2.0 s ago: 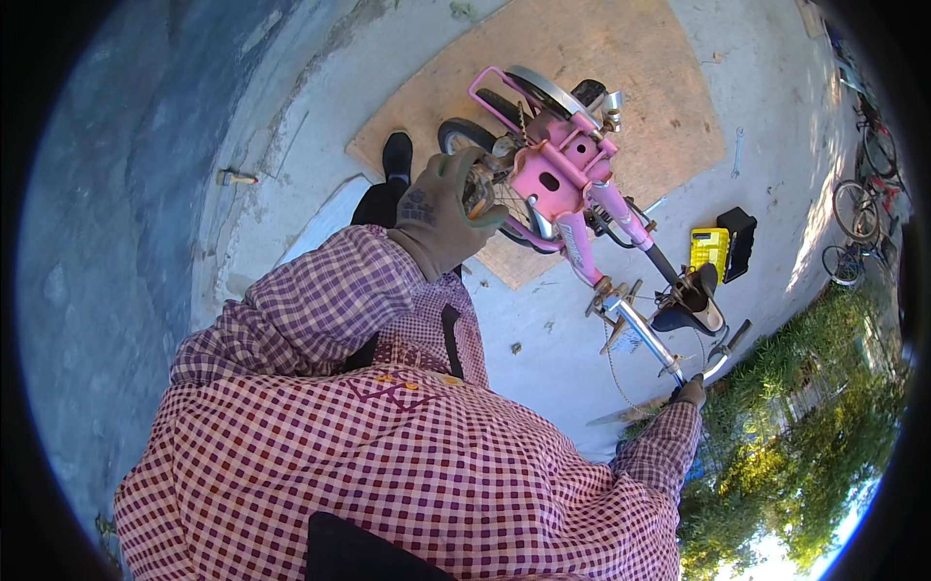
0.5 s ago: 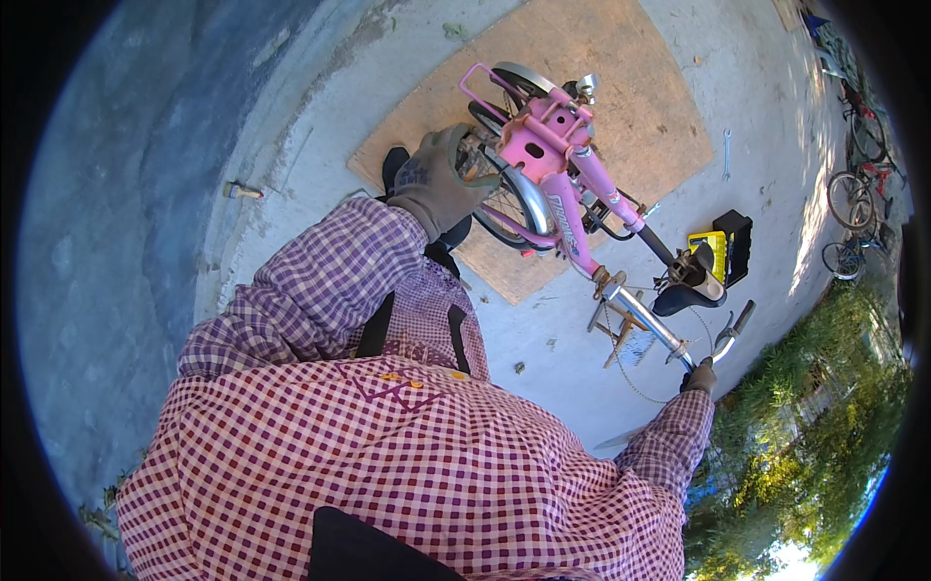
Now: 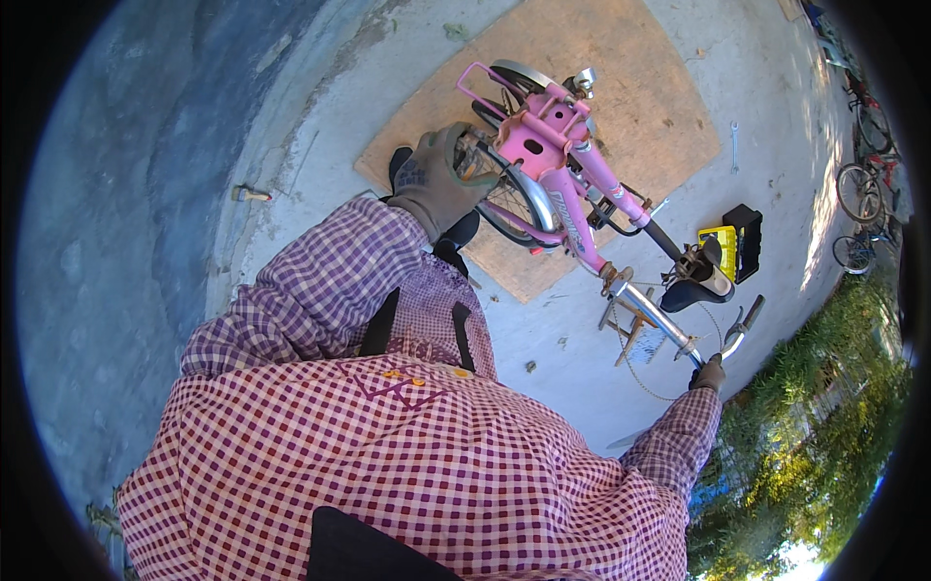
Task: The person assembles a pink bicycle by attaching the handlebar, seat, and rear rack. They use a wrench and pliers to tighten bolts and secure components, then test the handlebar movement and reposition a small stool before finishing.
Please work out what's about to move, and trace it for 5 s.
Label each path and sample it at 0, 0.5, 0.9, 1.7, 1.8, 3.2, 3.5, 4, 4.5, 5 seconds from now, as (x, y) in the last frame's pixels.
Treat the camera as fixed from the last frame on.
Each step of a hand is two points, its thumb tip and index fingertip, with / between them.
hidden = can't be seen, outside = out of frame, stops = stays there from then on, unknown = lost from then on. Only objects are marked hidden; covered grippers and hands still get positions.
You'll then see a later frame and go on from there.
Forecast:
pink folding bicycle: (564, 182) (562, 179) (561, 174) (554, 166) (551, 163) (541, 137) (539, 138) (537, 137) (533, 134) (554, 148)
left hand: (492, 183)/(463, 125) (490, 179)/(461, 123) (487, 177)/(460, 121) (475, 161)/(454, 115) (476, 157)/(455, 113) (460, 115)/(438, 72) (462, 122)/(439, 77) (461, 124)/(440, 79) (457, 117)/(435, 75) (447, 117)/(430, 74)
right hand: (721, 351)/(703, 362) (720, 348)/(704, 358) (721, 347)/(705, 357) (717, 338)/(704, 348) (718, 334)/(706, 346) (714, 314)/(703, 324) (715, 320)/(708, 324) stops

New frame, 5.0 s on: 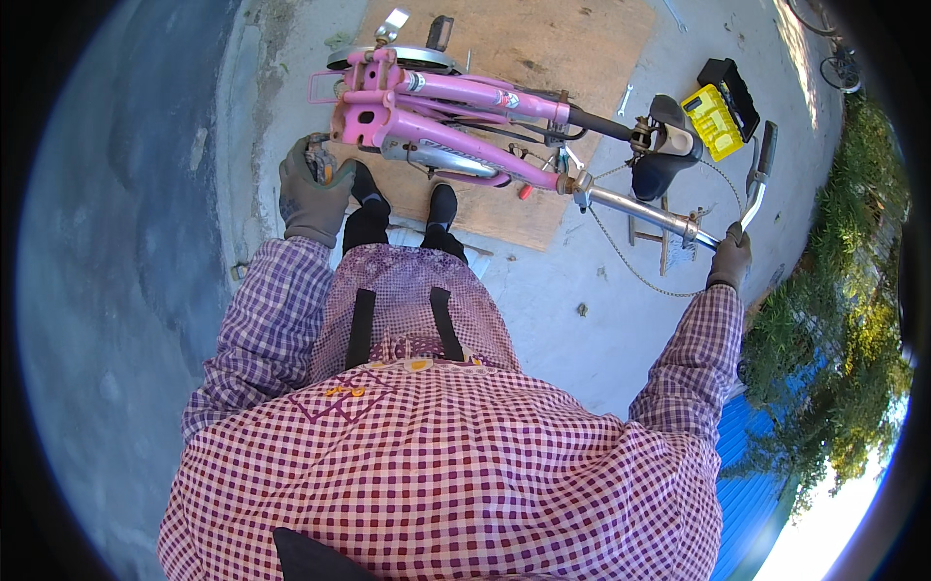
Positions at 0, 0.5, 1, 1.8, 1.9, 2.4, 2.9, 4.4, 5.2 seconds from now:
pink folding bicycle: (468, 134) (475, 135) (477, 139) (477, 142) (479, 140) (451, 144) (450, 155) (444, 144) (499, 189)
left hand: (351, 166)/(312, 138) (336, 165)/(301, 139) (324, 166)/(286, 142) (320, 165)/(285, 141) (319, 165)/(284, 142) (305, 170)/(271, 148) (306, 167)/(272, 146) (361, 237)/(324, 226) (405, 253)/(405, 239)
right hand: (737, 221)/(734, 230) (727, 211)/(728, 220) (722, 212)/(724, 220) (732, 214)/(738, 221) (734, 216)/(741, 222) (739, 221)/(743, 226) (749, 215)/(761, 217) (739, 167)/(745, 175) (753, 169)/(766, 172)

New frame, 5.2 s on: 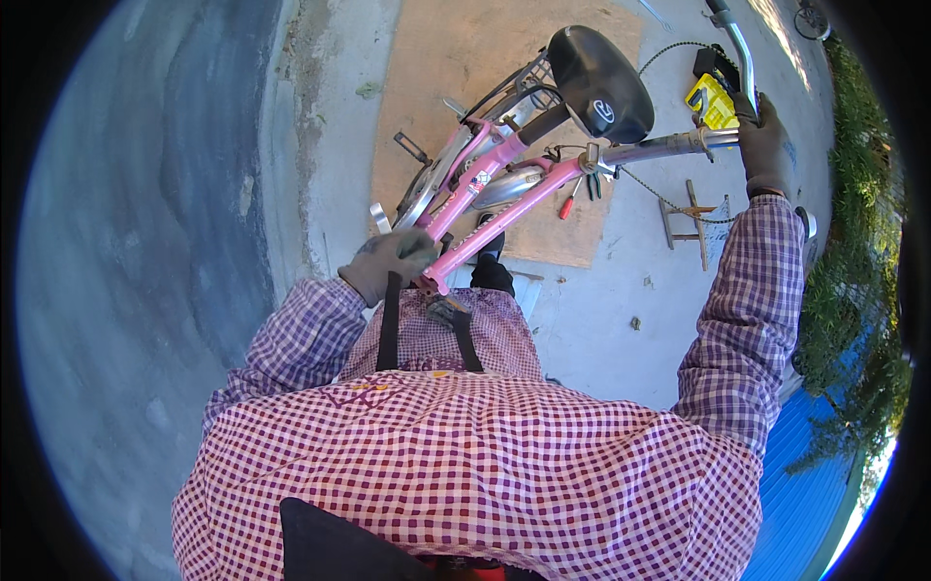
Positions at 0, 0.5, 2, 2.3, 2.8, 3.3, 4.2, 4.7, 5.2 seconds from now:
pink folding bicycle: (498, 177) (521, 198) (513, 187) (509, 181) (493, 187) (480, 198) (448, 196) (444, 206) (429, 191)
left hand: (426, 260)/(426, 249) (605, 146)/(628, 117) (576, 126)/(593, 102) (559, 119)/(584, 96) (570, 118)/(588, 94) (586, 112)/(617, 76) (583, 103)/(596, 66) (568, 78)/(581, 47) (520, 26)/(539, 4)
right hand: (738, 91)/(757, 94) (715, 88)/(735, 93) (675, 59)/(699, 68) (695, 99)/(715, 82) (590, 245)/(597, 232) (556, 187)/(559, 173) (557, 188)/(563, 182) (581, 204)/(592, 194) (593, 186)/(600, 183)

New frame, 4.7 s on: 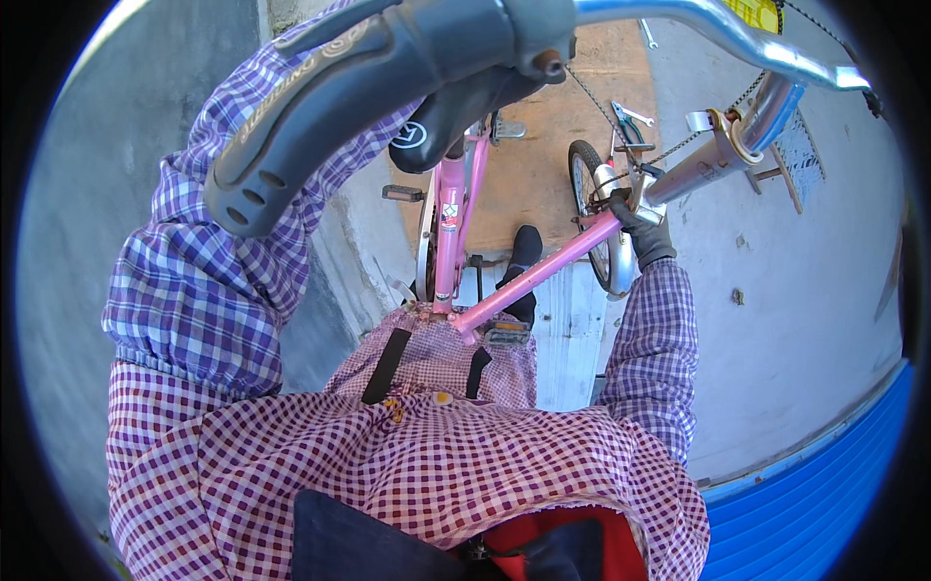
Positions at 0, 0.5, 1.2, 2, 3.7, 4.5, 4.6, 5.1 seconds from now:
pink folding bicycle: (457, 240) (437, 227) (467, 214) (502, 126) (495, 132) (506, 143) (508, 146) (530, 154)
left hand: (547, 71)/(555, 31) (474, 26)/outside outside outside outside (397, 7)/outside (395, 9)/outside (384, 37)/(363, 5)
right hand: (609, 206)/(620, 191) (618, 184)/(625, 178) (665, 189)/(674, 190) (657, 215)/(659, 215) (674, 343)/(675, 343) (666, 303)/(674, 296) (656, 301)/(663, 299) (645, 320)/(650, 318)

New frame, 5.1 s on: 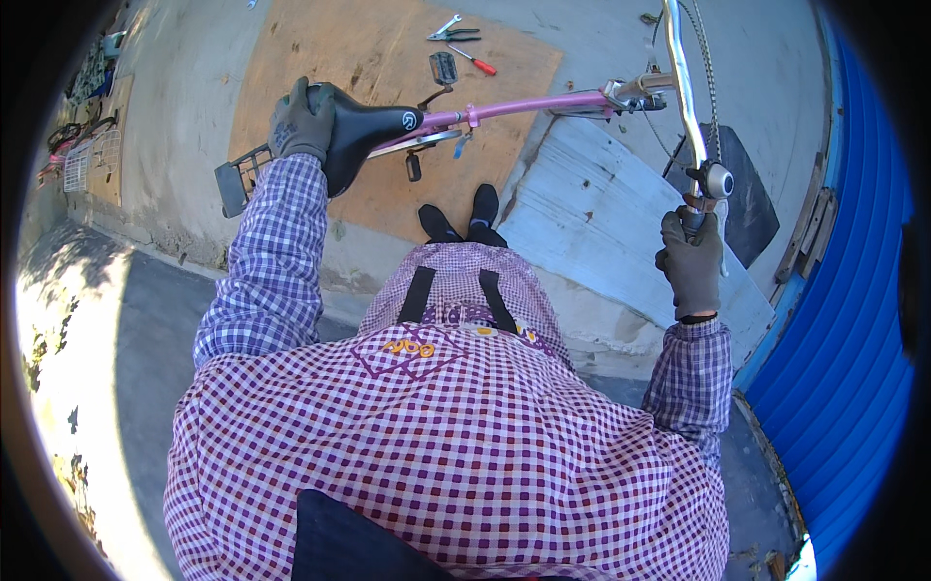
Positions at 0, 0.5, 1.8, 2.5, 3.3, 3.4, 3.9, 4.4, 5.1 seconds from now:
pink folding bicycle: (474, 115) (498, 137) (525, 147) (541, 154) (543, 154) (546, 154) (543, 158) (541, 162) (553, 164)
left hand: (329, 92)/(301, 79) (355, 101)/(334, 88) (417, 76)/(401, 71) (424, 87)/(411, 80) (415, 108)/(399, 97) (415, 109)/(397, 98) (403, 117)/(384, 105) (401, 118)/(382, 108) (402, 124)/(387, 112)
right hand: (669, 214)/(679, 211) (668, 243)/(677, 240) (490, 174)/(490, 178) (536, 175)/(541, 177) (581, 165)/(556, 151) (583, 164)/(558, 149) (571, 162)/(555, 153) (564, 163)/(553, 156) (596, 173)/(582, 163)

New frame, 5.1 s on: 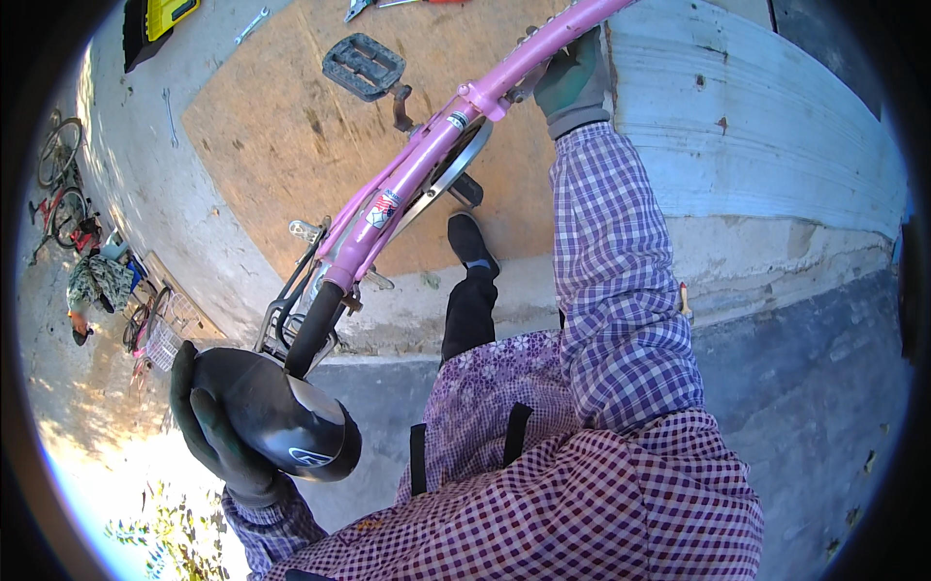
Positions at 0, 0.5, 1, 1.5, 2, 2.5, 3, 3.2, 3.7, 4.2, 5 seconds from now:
pink folding bicycle: (470, 109) (455, 140) (441, 155) (321, 429) (399, 362) (408, 317) (449, 312) (475, 301) (428, 264) (376, 216) (364, 204)
left hand: (191, 396)/(185, 351) (212, 366)/(199, 328) (231, 295)/(209, 268) (217, 270)/(195, 234) (212, 255)/(193, 221) (232, 264)/(207, 231) (235, 262)/(211, 233) (225, 263)/(204, 234) (246, 271)/(222, 242) (262, 262)/(284, 234) (254, 292)/(286, 259)
right hand: (598, 27)/(562, 19) (622, 62)/(609, 71) unknown

